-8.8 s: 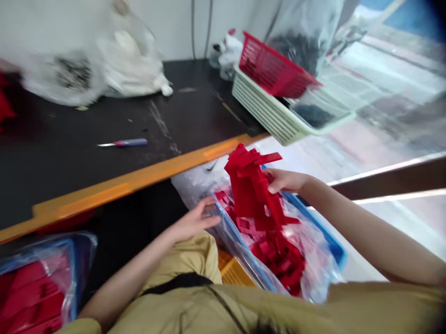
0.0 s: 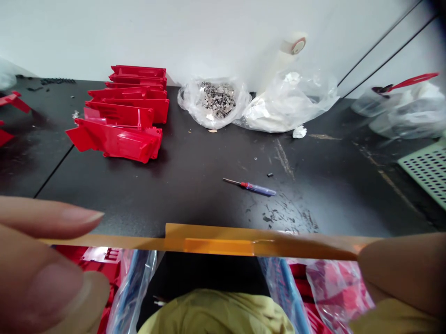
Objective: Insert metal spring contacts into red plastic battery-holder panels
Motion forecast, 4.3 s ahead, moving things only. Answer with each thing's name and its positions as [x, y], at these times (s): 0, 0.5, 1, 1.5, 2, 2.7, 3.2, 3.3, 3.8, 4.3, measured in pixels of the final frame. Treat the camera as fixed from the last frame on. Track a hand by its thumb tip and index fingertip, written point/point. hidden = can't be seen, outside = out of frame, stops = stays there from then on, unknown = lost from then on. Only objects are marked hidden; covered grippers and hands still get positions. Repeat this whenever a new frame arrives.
red battery-holder panel: [117, 141] [117, 141] [116, 142] [120, 144] [106, 166] [215, 203] [210, 208] [209, 209] [212, 214] [215, 213]

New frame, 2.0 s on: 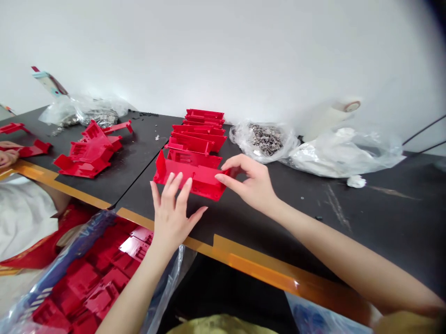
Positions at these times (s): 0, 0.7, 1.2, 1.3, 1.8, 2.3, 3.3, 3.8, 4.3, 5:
red battery-holder panel: [191, 177] [264, 228] [255, 232] [254, 233] [258, 238] [261, 238] [261, 238] [264, 240] stops
small metal spring contact: hidden hidden hidden hidden hidden hidden [278, 184] [277, 187] [273, 193] [265, 194]
left hand: [203, 203]/[191, 179] [272, 205]/[255, 210] [261, 204]/[245, 212] [256, 198]/[239, 204] [262, 193]/[249, 200] [257, 191]/[247, 198] [256, 190]/[248, 198] [258, 195]/[252, 199] stops
right hand: [216, 177]/[224, 174] [295, 220]/[296, 214] [312, 216]/[312, 217] [313, 209]/[315, 209] [272, 150]/[267, 148] [264, 151]/[262, 151] [279, 185]/[278, 187] [279, 187]/[271, 185] [272, 191]/[268, 187] [271, 194]/[269, 195]

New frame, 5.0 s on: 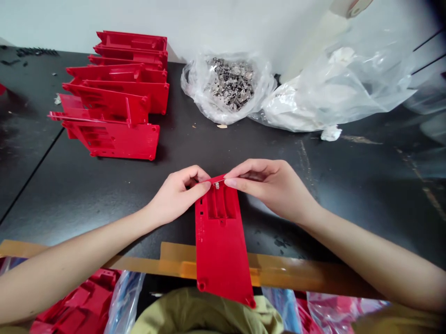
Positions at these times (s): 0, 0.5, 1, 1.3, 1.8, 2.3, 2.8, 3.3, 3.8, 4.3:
red battery-holder panel: [222, 240] [222, 237] [221, 226] [223, 240] [226, 243] [226, 242] [224, 248] [223, 242] [224, 247] [224, 246]
screwdriver with purple handle: [287, 191] [287, 191] [287, 191] [287, 191] [287, 191] [287, 191] [287, 191] [302, 175] [297, 165] [275, 173]
small metal spring contact: [218, 184] [224, 191] [226, 188] [226, 195] [223, 192] [221, 191] [216, 194] stops
left hand: [214, 183]/[210, 188] [210, 189]/[209, 195] [210, 188]/[212, 193] [211, 188]/[210, 194] [212, 189]/[210, 195] [218, 187]/[210, 194] [213, 196]/[204, 193] [211, 197]/[205, 191] [208, 196]/[211, 193] [211, 196]/[220, 191]
right hand: [225, 185]/[225, 182] [236, 185]/[235, 191] [242, 183]/[237, 190] [241, 188]/[239, 196] [240, 191]/[239, 198] [233, 186]/[233, 180] [272, 193]/[288, 181] [297, 189]/[307, 189] [278, 155]/[302, 149] [251, 171]/[272, 167]

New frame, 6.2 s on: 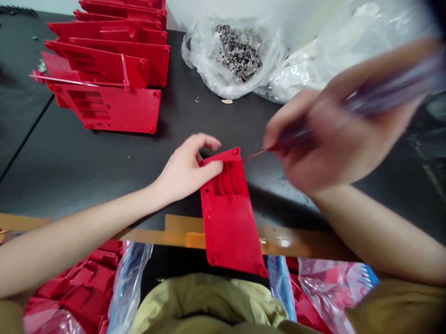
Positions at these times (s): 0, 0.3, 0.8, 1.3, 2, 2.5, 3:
red battery-holder panel: [230, 213] [228, 205] [228, 205] [228, 205] [228, 205] [228, 205] [219, 196]
screwdriver with purple handle: hidden [341, 305] [257, 264] [247, 256] [245, 248] outside hidden
left hand: [217, 167]/[221, 155] [215, 224]/[209, 179] [191, 271]/[188, 257] [184, 267]/[176, 274] [189, 261]/[179, 267] [226, 257]/[191, 247] [215, 154]/[207, 158]

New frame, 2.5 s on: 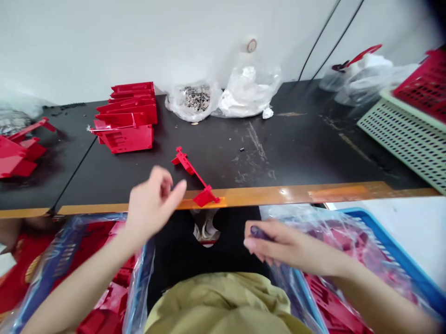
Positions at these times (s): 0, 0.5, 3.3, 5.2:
red battery-holder panel: [195, 177] [194, 176] [197, 190] [201, 187]
screwdriver with purple handle: [259, 234] [266, 123] [197, 112] hidden
left hand: [186, 188]/[172, 194] [181, 147]/[178, 150] [185, 156]/[189, 158] [185, 156]/[188, 157]
right hand: [241, 245]/[256, 255] [261, 97]/[255, 133] [185, 96]/[201, 114] unknown

